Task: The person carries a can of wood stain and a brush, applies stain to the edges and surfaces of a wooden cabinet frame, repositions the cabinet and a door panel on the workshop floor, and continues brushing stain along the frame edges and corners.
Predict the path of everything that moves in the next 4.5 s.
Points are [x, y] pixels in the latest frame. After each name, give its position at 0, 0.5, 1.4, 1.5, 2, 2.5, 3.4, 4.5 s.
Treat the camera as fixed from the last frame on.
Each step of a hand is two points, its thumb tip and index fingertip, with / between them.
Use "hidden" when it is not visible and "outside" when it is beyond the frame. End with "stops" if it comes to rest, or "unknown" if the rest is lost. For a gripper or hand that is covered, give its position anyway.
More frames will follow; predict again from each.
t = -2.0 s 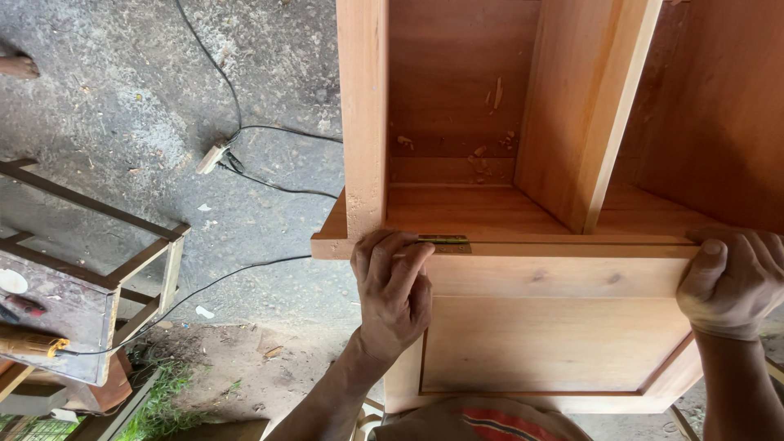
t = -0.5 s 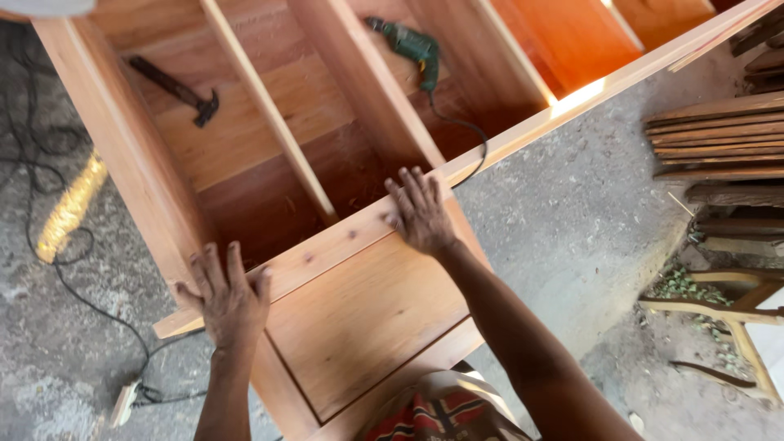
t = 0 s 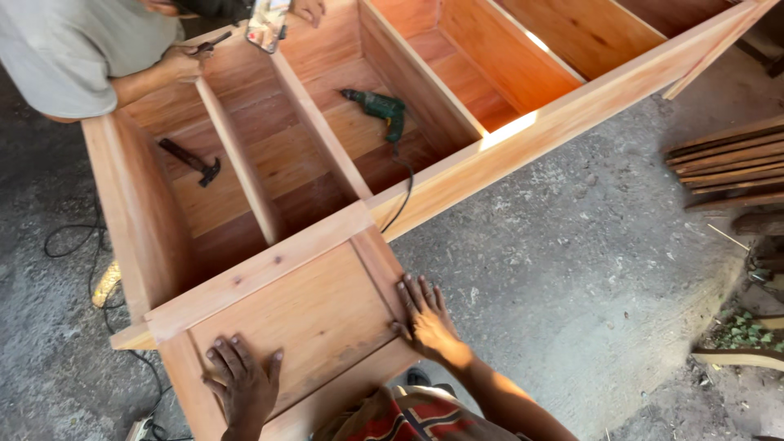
wooden cabinet door panel: [288, 333] [283, 317] [287, 296] [299, 303] stops
left hand: [289, 342]/[227, 315] [379, 362]/[349, 322] [429, 313]/[423, 292] [455, 308]/[449, 288] [478, 298]/[468, 275] [500, 280]/[488, 266] [494, 288]/[492, 287] outside
right hand: [388, 321]/[398, 278] [433, 337]/[422, 310] [503, 325]/[520, 332] [523, 317]/[538, 326] [563, 279]/[581, 289] [566, 285]/[580, 295] [547, 273]/[566, 279] outside

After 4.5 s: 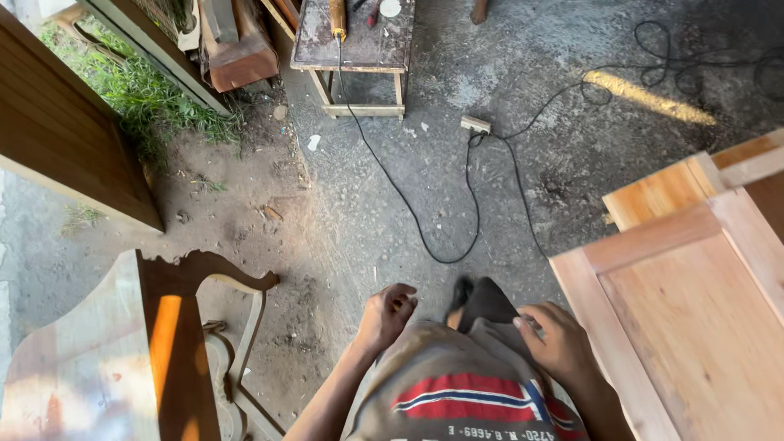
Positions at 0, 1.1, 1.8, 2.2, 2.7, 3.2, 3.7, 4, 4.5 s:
small metal can of wood stain: hidden outside outside [473, 14] [460, 255] outside outside outside outside
flat metal knife blade: hidden outside outside outside [478, 259] outside outside outside outside
left hand: [416, 298]/[415, 288] outside outside [471, 46]/[496, 17] [433, 264]/[475, 288] [459, 407]/outside outside outside outside
right hand: [520, 321]/[524, 309] [485, 11]/[488, 10] [484, 57]/[489, 60] [481, 106]/[488, 113] [453, 267]/[471, 286] outside outside outside outside

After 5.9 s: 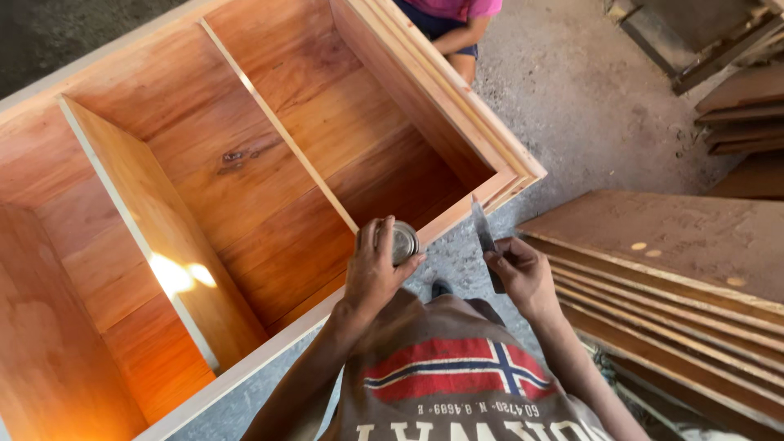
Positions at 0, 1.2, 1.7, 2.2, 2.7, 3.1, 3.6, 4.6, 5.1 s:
small metal can of wood stain: [396, 243] [411, 253] [410, 254] [401, 259] [409, 263] [418, 262] [440, 260] [441, 231] [452, 214]
flat metal knife blade: [485, 239] [486, 226] [467, 243] [450, 215] [436, 209] [460, 245] [484, 242] [528, 236] [550, 174]
left hand: [425, 258]/[389, 214] [434, 272]/[410, 225] [428, 265]/[412, 228] [381, 265]/[381, 246] [418, 298]/[387, 236] [428, 287]/[403, 233] [442, 295]/[432, 229] [449, 255]/[433, 204] [467, 237]/[437, 190]
right hand: [488, 254]/[490, 256] [468, 227]/[474, 219] [466, 235]/[457, 234] [436, 256]/[435, 237] [436, 235]/[428, 234] [479, 263]/[485, 247] [478, 249]/[469, 243] [541, 250]/[539, 240] [566, 191]/[559, 177]

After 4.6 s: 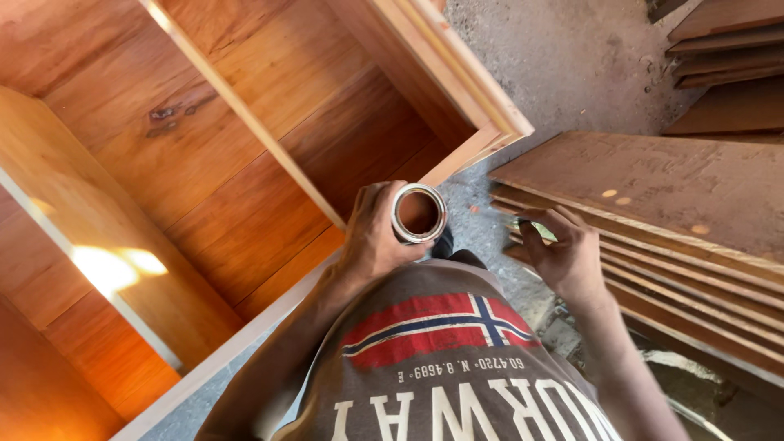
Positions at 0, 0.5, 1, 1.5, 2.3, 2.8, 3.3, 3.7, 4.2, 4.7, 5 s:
small metal can of wood stain: [418, 213] [429, 190] stops
flat metal knife blade: [512, 213] [535, 138] [525, 125] [522, 128] [517, 126] [520, 129] [528, 126] [523, 124] [515, 119] [519, 124] [520, 129]
left hand: [428, 238]/[408, 184] [445, 214]/[411, 163] stops
right hand: [526, 228]/[523, 218] [550, 156]/[544, 140] [543, 144]/[532, 128] [541, 145]/[529, 128] [536, 136]/[526, 126] [536, 137]/[526, 125] [542, 136]/[533, 123] [543, 134]/[528, 122] [539, 127]/[525, 121] stops

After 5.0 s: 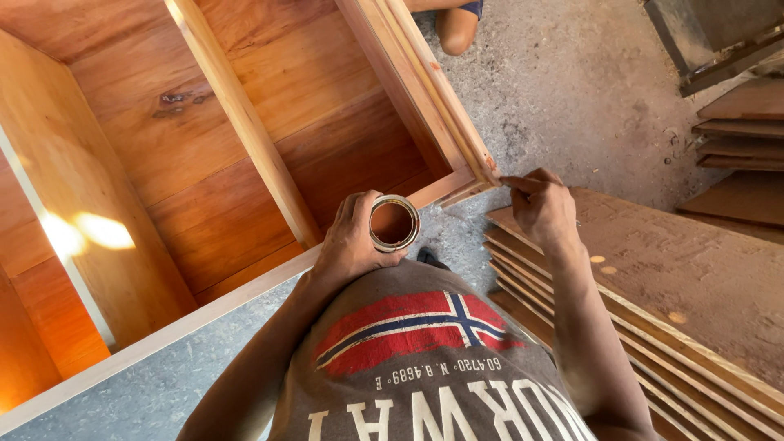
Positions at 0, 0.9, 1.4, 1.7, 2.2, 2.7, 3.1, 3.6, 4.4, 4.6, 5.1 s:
flat metal knife blade: [500, 180] [497, 169] [500, 159] [497, 159] [489, 153] [508, 155] [493, 160] [500, 174] [506, 179] [497, 181] [509, 192]
right hand: [518, 183]/[505, 175] [517, 179]/[503, 167] [516, 162]/[499, 160] [517, 166]/[504, 160] [516, 166]/[505, 164] [532, 169]/[509, 166] [516, 171]/[499, 163] [515, 189]/[508, 175] [516, 192]/[507, 178] [514, 190]/[503, 177] [522, 202]/[515, 190]

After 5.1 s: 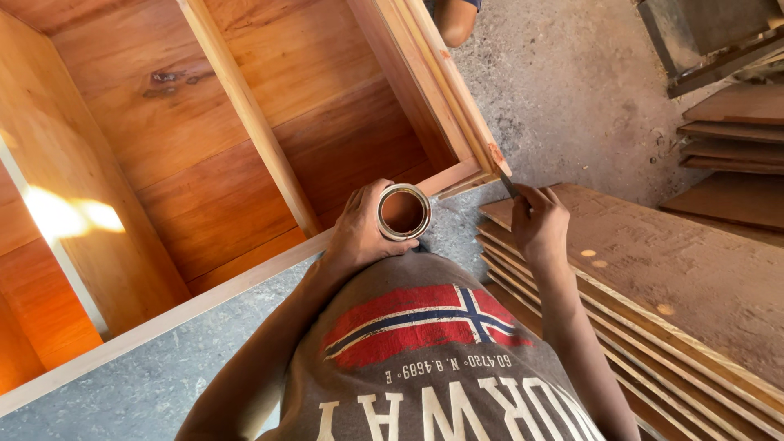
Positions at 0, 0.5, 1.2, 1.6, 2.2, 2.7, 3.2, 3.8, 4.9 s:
small metal can of wood stain: [403, 212] [405, 260] [393, 285] [385, 363] [406, 251] [399, 248] stops
flat metal knife blade: [508, 185] [462, 256] [441, 315] [400, 323] [433, 244] [413, 253] [443, 255] [490, 232] [459, 203]
left hand: [414, 244]/[390, 180] [407, 286]/[399, 225] [404, 303]/[390, 264] [398, 369]/[378, 334] [419, 253]/[409, 224] [408, 255]/[401, 224] [411, 252]/[411, 235] [431, 242]/[434, 233] [395, 204]/[379, 191]
right hand: [520, 195]/[514, 183] [491, 290]/[481, 263] [464, 324]/[443, 308] [412, 330]/[412, 322] [436, 244]/[434, 234] [423, 256]/[414, 249] [443, 265]/[438, 249] [483, 246]/[491, 244] [460, 216]/[462, 202]

